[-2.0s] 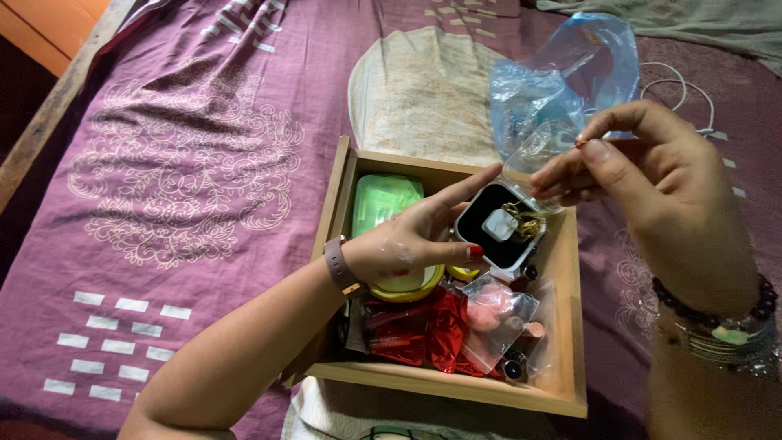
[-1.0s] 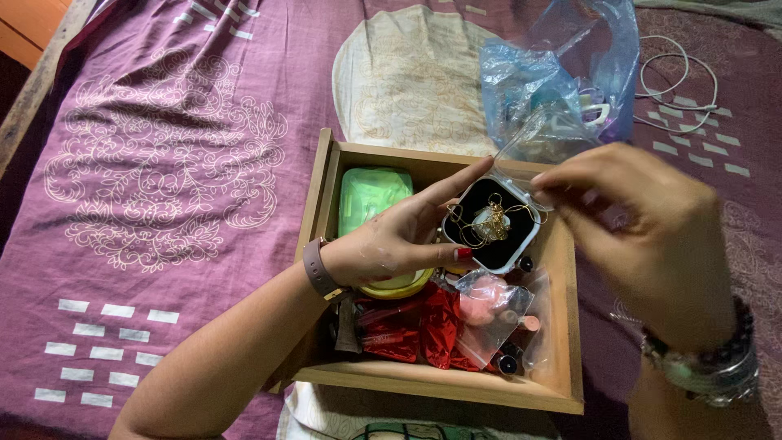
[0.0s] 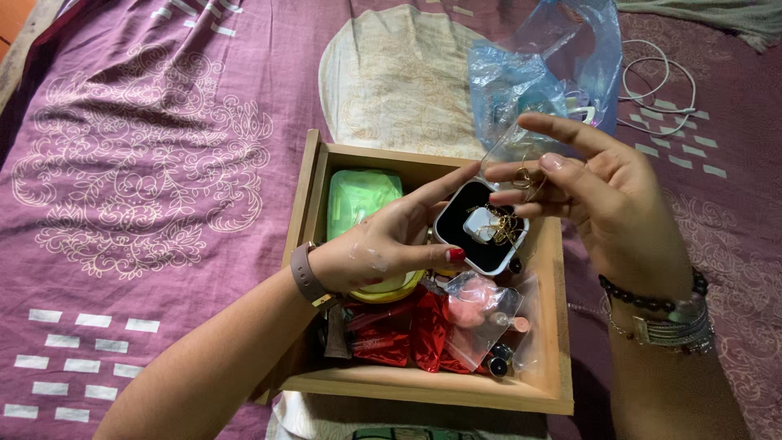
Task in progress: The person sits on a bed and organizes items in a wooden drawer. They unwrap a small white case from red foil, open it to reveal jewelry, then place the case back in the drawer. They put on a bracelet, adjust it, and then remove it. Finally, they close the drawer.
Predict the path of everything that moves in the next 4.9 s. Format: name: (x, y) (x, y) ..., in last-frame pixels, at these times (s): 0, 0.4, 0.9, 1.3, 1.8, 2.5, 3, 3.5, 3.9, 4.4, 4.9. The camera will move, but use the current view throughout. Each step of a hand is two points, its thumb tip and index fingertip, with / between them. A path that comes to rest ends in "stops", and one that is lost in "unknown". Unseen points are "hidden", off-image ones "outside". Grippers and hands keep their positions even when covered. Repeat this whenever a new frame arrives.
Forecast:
small white jewelry case with clear lid: (481, 227) (483, 229) (489, 234) (504, 241) (504, 244) (486, 229) (484, 235) (492, 231) (489, 232) (494, 241) (489, 239)
gold chain necklace: (505, 225) (506, 228) (508, 233) (524, 243) (525, 249) (499, 240) (498, 243) (499, 244) (503, 237) (512, 237) (512, 229)
left hand: (456, 260)/(475, 164) (455, 256)/(482, 167) (461, 262)/(490, 170) (469, 270)/(509, 176) (471, 274)/(510, 180) (456, 258)/(486, 172) (453, 265)/(485, 176) (463, 262)/(491, 175) (465, 262)/(492, 175) (465, 272)/(497, 183) (462, 269)/(493, 179)
right hand: (553, 164)/(527, 129) (522, 191)/(512, 162) (548, 227)/(547, 202) (550, 290)/(568, 242) (575, 267)/(576, 253) (507, 258)/(520, 244) (528, 217)/(534, 205) (506, 268)/(522, 249) (520, 248)/(527, 233) (539, 214)/(544, 200) (529, 239)/(529, 223)

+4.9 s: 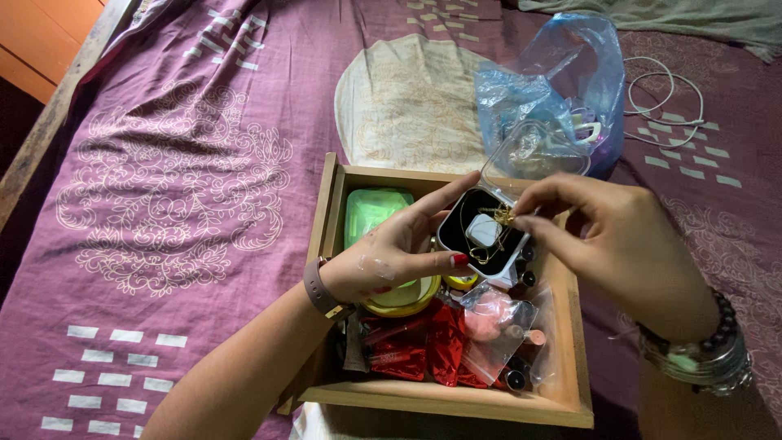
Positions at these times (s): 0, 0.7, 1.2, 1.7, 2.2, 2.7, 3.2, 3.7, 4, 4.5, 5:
small white jewelry case with clear lid: (483, 232) (485, 234) (478, 231) (474, 230) (470, 234) (462, 227) (458, 224) (461, 217) (466, 222) (456, 223) (454, 231)
gold chain necklace: (502, 220) (495, 230) (490, 228) (483, 226) (478, 228) (472, 223) (467, 220) (469, 217) (475, 223) (470, 228) (463, 231)
left hand: (462, 264)/(477, 176) (463, 268)/(478, 177) (457, 264)/(469, 171) (451, 265)/(461, 175) (450, 264)/(456, 182) (444, 262)/(447, 176) (442, 256)/(439, 175) (442, 250)/(441, 172) (442, 251)/(444, 175) (437, 243)/(440, 180) (434, 248)/(434, 187)
right hand: (520, 226)/(517, 212) (547, 208)/(533, 194) (532, 241)/(522, 227) (526, 221)/(506, 232) (520, 223)/(522, 213) (515, 228)/(504, 205) (495, 249)/(489, 229) (515, 251)/(487, 236) (515, 257)/(503, 250) (487, 262)/(486, 237) (555, 207)/(508, 180)

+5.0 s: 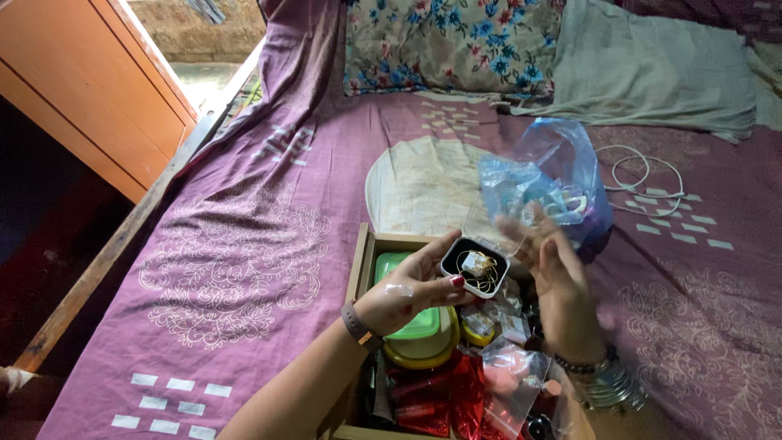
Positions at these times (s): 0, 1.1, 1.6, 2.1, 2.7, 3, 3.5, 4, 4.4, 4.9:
small white jewelry case with clear lid: (475, 266) (486, 256) (470, 250) (479, 268) (466, 246) (465, 248) (478, 244) (477, 235) (506, 267) (506, 267)
gold chain necklace: (484, 266) (503, 257) (496, 273) (490, 288) (482, 265) (485, 260) hidden hidden hidden hidden
blue plastic bag: (547, 183) (547, 183) (547, 183) (547, 183) (547, 183) (547, 183) (547, 183) (547, 183) (547, 183) (529, 160)
left hand: (456, 278)/(459, 230) (462, 273)/(471, 224) (464, 279)/(462, 217) (462, 301)/(478, 238) (457, 287)/(458, 217) (449, 278)/(447, 214) (459, 270)/(471, 237) (444, 231)/(454, 178) (434, 206)/(441, 158) (425, 233)/(432, 197)
right hand: (554, 237)/(518, 219) (504, 272)/(514, 258) (500, 283)/(497, 252) (556, 231)/(560, 225) (493, 266)/(508, 199) (486, 271)/(500, 225) (509, 268)/(497, 251) (488, 248)/(487, 227) (567, 259)/(566, 241) (524, 181)/(547, 154)

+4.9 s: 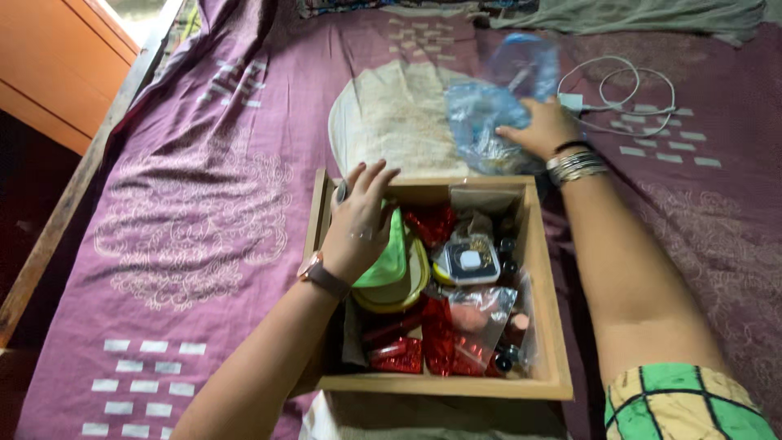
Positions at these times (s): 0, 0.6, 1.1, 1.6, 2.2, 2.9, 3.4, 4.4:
blue plastic bag: (501, 110) (576, 31) (426, 273) (444, 286) (461, 322) (592, 398) stops
wooden drawer: (433, 284) (433, 284) (433, 284) (433, 284) (433, 284) (595, 296) (680, 357) (529, 296)
left hand: (391, 208)/(395, 167) (372, 155)/(355, 111) (418, 229)/(401, 164) (400, 304)/(397, 275) (450, 299)/(448, 247) (493, 234)/(497, 214) (622, 277)/(626, 243) (372, 237)/(348, 210)
right hand: (497, 132)/(521, 98) (604, 14)/(596, 10) (448, 257)/(459, 186) (429, 323)/(416, 261) (481, 342)/(483, 296) (595, 291)/(597, 280) (530, 306)/(552, 274) (569, 225)/(563, 222)

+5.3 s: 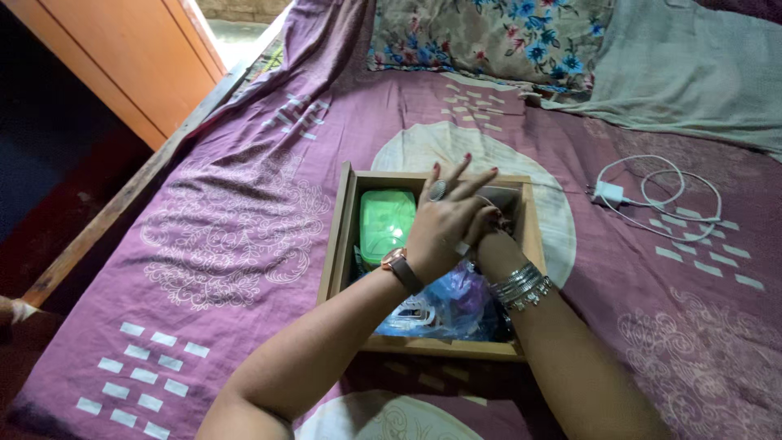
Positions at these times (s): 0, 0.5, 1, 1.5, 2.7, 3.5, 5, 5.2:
left hand: (486, 217)/(491, 212) (456, 176)/(461, 172) (472, 205)/(486, 160) (378, 157)/(470, 142) (330, 143)/(376, 149) (438, 175)/(441, 144) (386, 149)/(378, 121) (376, 153)/(368, 124)
right hand: (460, 214)/(456, 204) (484, 209)/(477, 196) (513, 175)/(521, 165) (532, 202)/(509, 156) (524, 143)/(532, 131) (423, 189)/(425, 171) (478, 147)/(478, 145) (429, 134)/(428, 130)

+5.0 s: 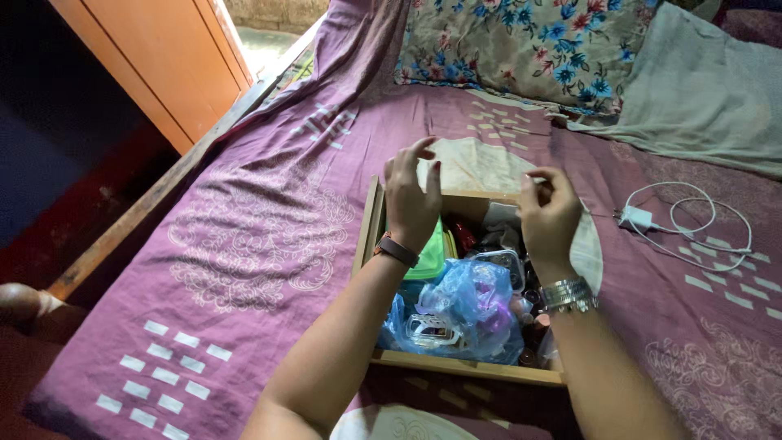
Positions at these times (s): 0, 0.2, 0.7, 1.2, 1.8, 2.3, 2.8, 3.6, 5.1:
left hand: (437, 169)/(434, 140) (427, 171)/(425, 142) (428, 175)/(422, 147) (463, 168)/(476, 158) (408, 142)/(403, 120) (457, 162)/(461, 146) (459, 173)/(465, 160) (427, 160)/(428, 146) (471, 206)/(476, 197)
right hand: (529, 179)/(529, 177) (480, 159)/(479, 155) (462, 179)/(475, 121) (443, 258)/(458, 245) (413, 264)/(422, 246) (423, 246)/(421, 251) (419, 262)/(411, 245) (400, 269)/(397, 236) (493, 193)/(505, 194)

